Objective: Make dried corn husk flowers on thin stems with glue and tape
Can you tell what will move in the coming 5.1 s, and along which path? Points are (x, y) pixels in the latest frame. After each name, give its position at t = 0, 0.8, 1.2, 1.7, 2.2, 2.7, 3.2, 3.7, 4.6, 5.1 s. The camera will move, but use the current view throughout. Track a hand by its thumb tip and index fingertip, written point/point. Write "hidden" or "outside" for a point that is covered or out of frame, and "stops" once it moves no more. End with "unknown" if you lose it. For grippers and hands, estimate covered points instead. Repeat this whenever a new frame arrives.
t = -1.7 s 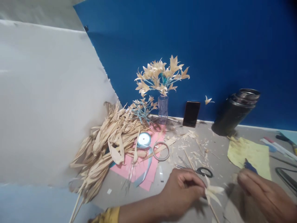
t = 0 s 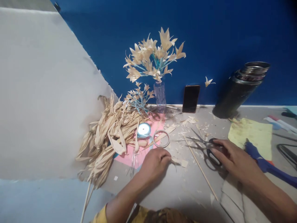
corn husk flower on a thin stem: (174, 162) (160, 155) (150, 150) (150, 186) (167, 174) (175, 159) (181, 146) (181, 146) (181, 146) hidden
small black-handled scissors: (207, 146) (207, 146) (206, 147) (206, 147) (205, 149) (205, 149) (206, 149) (204, 151) (212, 153) (219, 154)
roll of white tape: (161, 139) (161, 139) (161, 139) (161, 139) (161, 139) (161, 139) (163, 138) (156, 124) (195, 139) (204, 149)
left hand: (169, 158)/(173, 163) (150, 132)/(152, 136) (148, 137)/(148, 153) (152, 164)/(148, 177) (168, 156)/(165, 165) (189, 179)/(212, 172) (160, 145)/(161, 146) (157, 128)/(155, 131) (196, 143)/(193, 140) (207, 152)/(203, 149)
right hand: (213, 149)/(213, 144) (212, 154)/(210, 146) (212, 154)/(210, 147) (212, 154)/(210, 146) (213, 155)/(209, 147) (213, 155)/(209, 147) (213, 155)/(209, 148) (213, 157)/(209, 151) unknown

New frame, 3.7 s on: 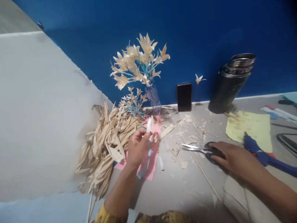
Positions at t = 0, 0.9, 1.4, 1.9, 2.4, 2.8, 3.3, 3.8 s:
small black-handled scissors: (203, 150) (207, 152) (212, 155) stops
roll of white tape: (150, 128) (189, 141) (198, 150) (198, 148) (209, 157) (211, 158) (212, 161) (213, 163)
left hand: (151, 132)/(150, 135) (189, 145)/(187, 141) (200, 153)/(198, 150) (195, 146)/(194, 143) (196, 157)/(199, 157) (198, 160)/(203, 158) (200, 161)/(202, 165) (202, 165)/(203, 167)

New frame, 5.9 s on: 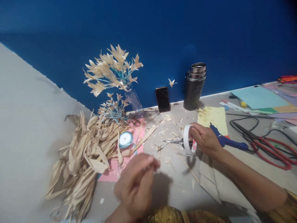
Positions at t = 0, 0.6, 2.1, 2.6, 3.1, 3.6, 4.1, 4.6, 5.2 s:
small black-handled scissors: (180, 142) (184, 143) (182, 143) (180, 137) (179, 149) (181, 140) (182, 144) (177, 138) (177, 138)
roll of white tape: (190, 139) (165, 134) (165, 141) (135, 149) (132, 157) stops
small cut piece of white tape: hidden hidden hidden (168, 131) (173, 135) (178, 140) (184, 144) (177, 144) (180, 146)
left hand: (151, 167)/(152, 158) (166, 144)/(171, 144) (161, 145)/(165, 144) (134, 159)/(140, 156) (160, 143)/(162, 146) (158, 141)/(155, 145) (188, 148)/(183, 151) (180, 145)/(178, 151) (180, 144)/(179, 146)
right hand: (189, 128)/(192, 138) (181, 135)/(180, 139) (181, 152)/(192, 147) (183, 142)/(191, 144) (180, 155)/(189, 154) (187, 147)/(189, 140) (189, 147)/(189, 146) (176, 144)/(179, 147) (187, 132)/(186, 134)

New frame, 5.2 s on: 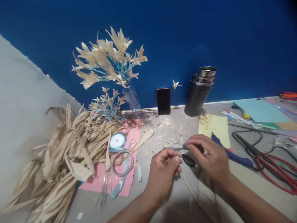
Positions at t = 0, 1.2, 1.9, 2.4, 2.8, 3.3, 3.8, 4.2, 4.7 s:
small cut piece of white tape: (181, 159) (178, 156) (175, 154) (179, 163) (179, 161) (180, 163) (180, 162) (178, 163) (177, 159)
left hand: (182, 156)/(180, 159) (180, 158)/(177, 159) (174, 152)/(173, 153) (181, 156)/(178, 160) (179, 158)/(176, 165) (176, 162)/(177, 168) (174, 160)/(176, 167) (173, 159)/(176, 163) (175, 155)/(174, 160)
right hand: (191, 142)/(188, 145) (185, 156)/(177, 158) (181, 153)/(178, 155) (176, 157)/(182, 159) (183, 151)/(181, 161) (178, 165)/(182, 168) (181, 164)/(179, 167) (181, 161)/(178, 165) (181, 160)/(177, 160)

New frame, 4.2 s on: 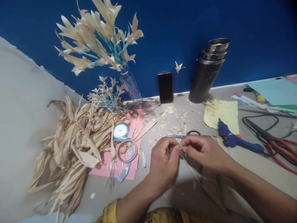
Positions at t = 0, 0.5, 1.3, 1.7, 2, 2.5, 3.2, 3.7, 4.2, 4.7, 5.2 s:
small cut piece of white tape: (181, 150) (179, 146) (182, 145) (181, 145) (179, 146) (176, 145) (175, 146) (175, 146) (178, 148) (180, 149) (180, 150)
left hand: (176, 146)/(179, 150) (177, 142)/(177, 147) (180, 146)/(182, 147) (179, 144)/(179, 146) (180, 146)/(179, 149) (177, 144)/(175, 147) (176, 147)/(175, 150) (175, 146)/(175, 149) (177, 148)/(176, 150) (181, 150)/(180, 154) (180, 150)/(179, 152)
right hand: (184, 148)/(181, 152) (184, 146)/(179, 147) (186, 140)/(185, 145) (186, 139)/(183, 144) (184, 145)/(179, 146) (186, 148)/(175, 144) (184, 151)/(175, 146) (185, 148)/(175, 147) (186, 144)/(180, 147) (184, 147)/(183, 152) (185, 145)/(182, 151)

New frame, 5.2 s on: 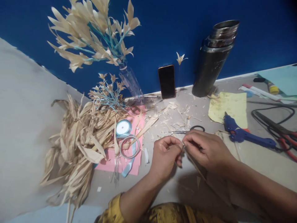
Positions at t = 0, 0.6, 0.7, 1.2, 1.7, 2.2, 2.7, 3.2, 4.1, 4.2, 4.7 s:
small cut piece of white tape: (183, 146) (184, 141) (185, 140) (187, 141) (186, 136) (185, 138) (185, 138) (186, 138) (143, 148) (131, 151) (140, 156)
left hand: (183, 146)/(182, 148) (185, 140)/(182, 147) (184, 140)/(182, 146) (185, 142)/(188, 148) (181, 138)/(179, 146) (179, 143)/(176, 150) (177, 144)/(174, 151) (174, 141)/(171, 148) (136, 149)/(133, 157) (125, 151)/(122, 159) (132, 155)/(132, 162)
right hand: (188, 141)/(185, 147) (189, 135)/(190, 142) (189, 132)/(190, 140) (189, 135)/(191, 144) (191, 125)/(193, 134) (192, 125)/(194, 134) (192, 126)/(194, 134) (193, 125)/(195, 133) (190, 127)/(188, 126) (190, 129)/(189, 131) (165, 140)/(164, 138)

